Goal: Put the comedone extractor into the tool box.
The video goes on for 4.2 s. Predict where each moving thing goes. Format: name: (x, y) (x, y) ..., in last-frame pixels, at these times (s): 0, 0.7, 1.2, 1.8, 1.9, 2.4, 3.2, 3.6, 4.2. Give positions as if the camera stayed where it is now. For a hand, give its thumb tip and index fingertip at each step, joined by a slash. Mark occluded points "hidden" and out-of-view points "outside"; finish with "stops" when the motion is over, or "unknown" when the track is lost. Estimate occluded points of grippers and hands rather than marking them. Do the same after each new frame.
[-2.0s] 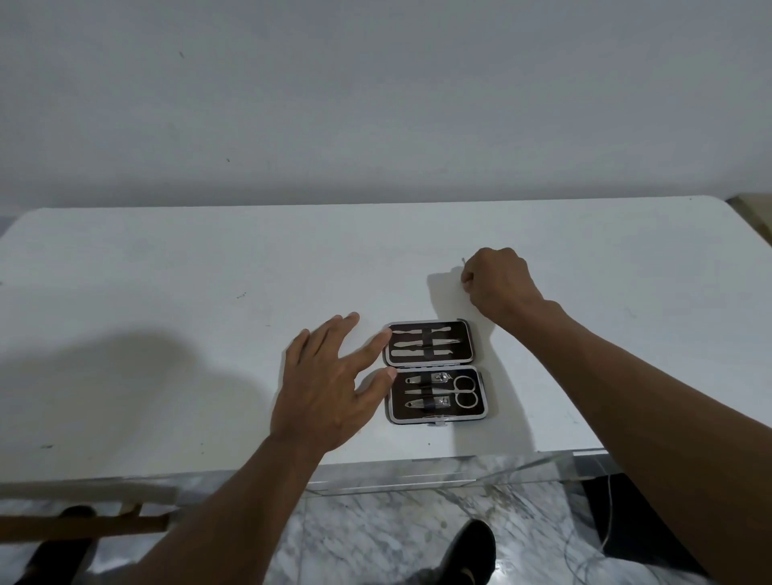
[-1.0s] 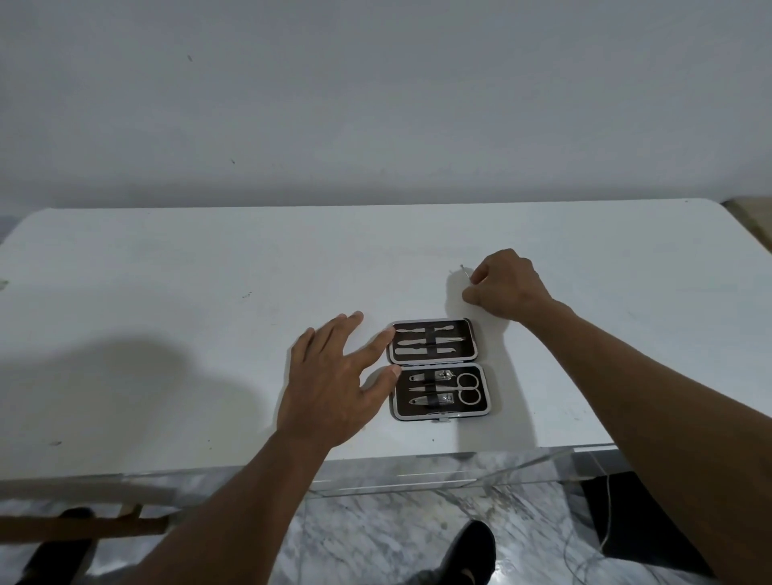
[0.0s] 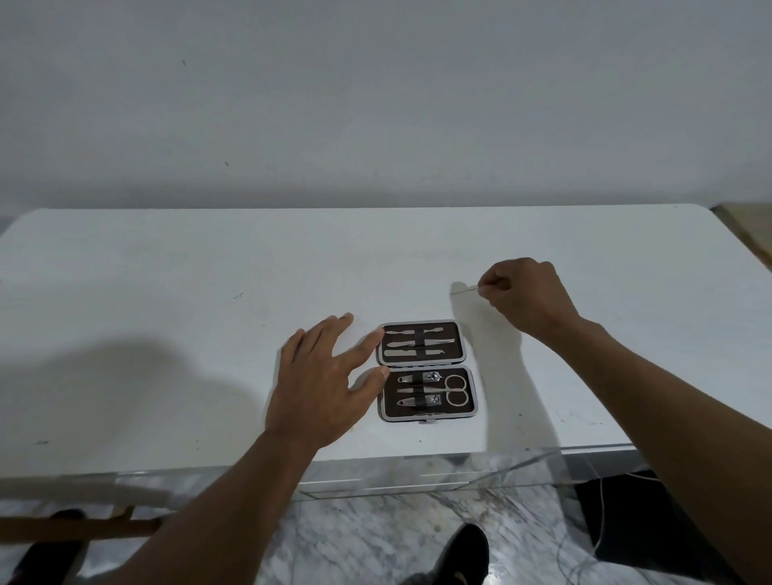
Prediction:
thin metal comedone extractor: (474, 288) (461, 333) (447, 333) (436, 335) (432, 334) (424, 335) (424, 332) (428, 330) (432, 337)
right hand: (488, 286)/(481, 290) (480, 321)/(462, 326) (463, 324)/(448, 328) (462, 330)/(445, 331) (456, 327)/(441, 329) (450, 328)/(432, 328) (440, 327)/(433, 328) (450, 321)/(442, 324) (467, 334)/(458, 328)

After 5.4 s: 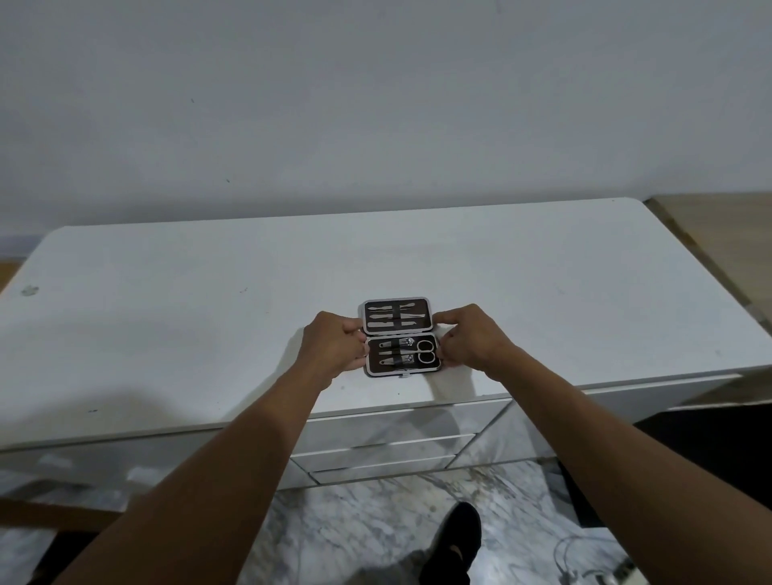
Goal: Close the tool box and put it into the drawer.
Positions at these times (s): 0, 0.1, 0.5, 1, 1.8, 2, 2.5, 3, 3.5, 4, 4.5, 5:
white cabinet drawer: (386, 427) (386, 427) (386, 427) (386, 427) (386, 427) (386, 427) (386, 427) (387, 431) (397, 520) outside outside outside
left hand: (360, 352)/(364, 328) (360, 356)/(361, 327) (363, 342)/(371, 328) (373, 351)/(366, 334) (379, 366)/(366, 344) (379, 365)/(367, 345) (377, 454)/(375, 430) (382, 460)/(356, 417) (398, 551)/(366, 489) outside/(370, 583) outside/(365, 575) (344, 393)/(330, 352)
right hand: (446, 357)/(420, 334) (447, 356)/(424, 332) (435, 339)/(420, 325) (431, 349)/(437, 338) (438, 361)/(433, 348) (439, 361)/(436, 342) (424, 458)/(428, 425) (414, 444)/(427, 405) (443, 521)/(451, 479) outside/(467, 569) outside (405, 392)/(411, 362)

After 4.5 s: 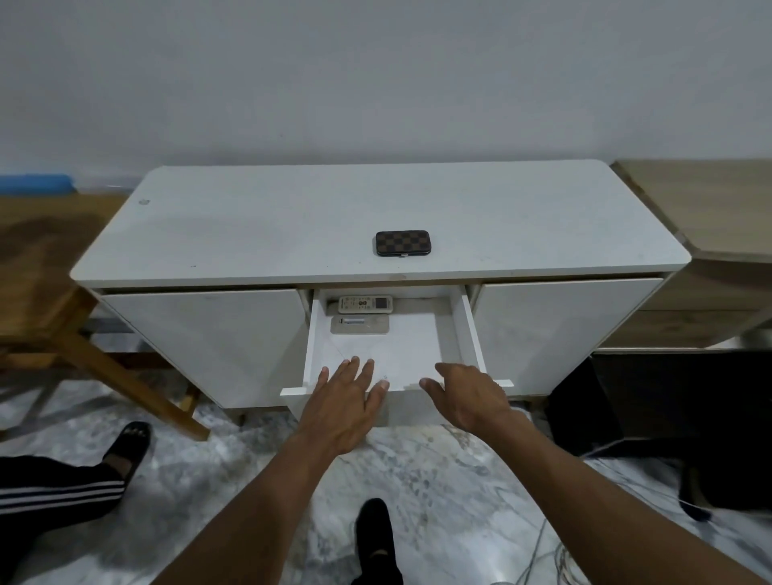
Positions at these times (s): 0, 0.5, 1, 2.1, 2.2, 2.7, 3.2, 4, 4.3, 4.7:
brown checkered manicure tool box: (402, 244) (402, 244) (399, 243) (402, 326) (400, 330) (409, 336) stops
left hand: (381, 380)/(370, 355) (361, 252)/(353, 233) (366, 261)/(359, 247) (367, 266)/(359, 244) (366, 267)/(359, 244) (368, 268)/(358, 249) (366, 269)/(356, 250) (373, 370)/(361, 337) (378, 423)/(359, 382) (376, 416)/(359, 373)
right hand: (423, 377)/(438, 375) (402, 251)/(407, 238) (398, 253)/(400, 229) (399, 336)/(406, 312) (398, 340)/(404, 318) (409, 345)/(411, 323) (409, 346)/(410, 321) (416, 364)/(427, 340) (432, 410)/(446, 369) (432, 414)/(446, 366)

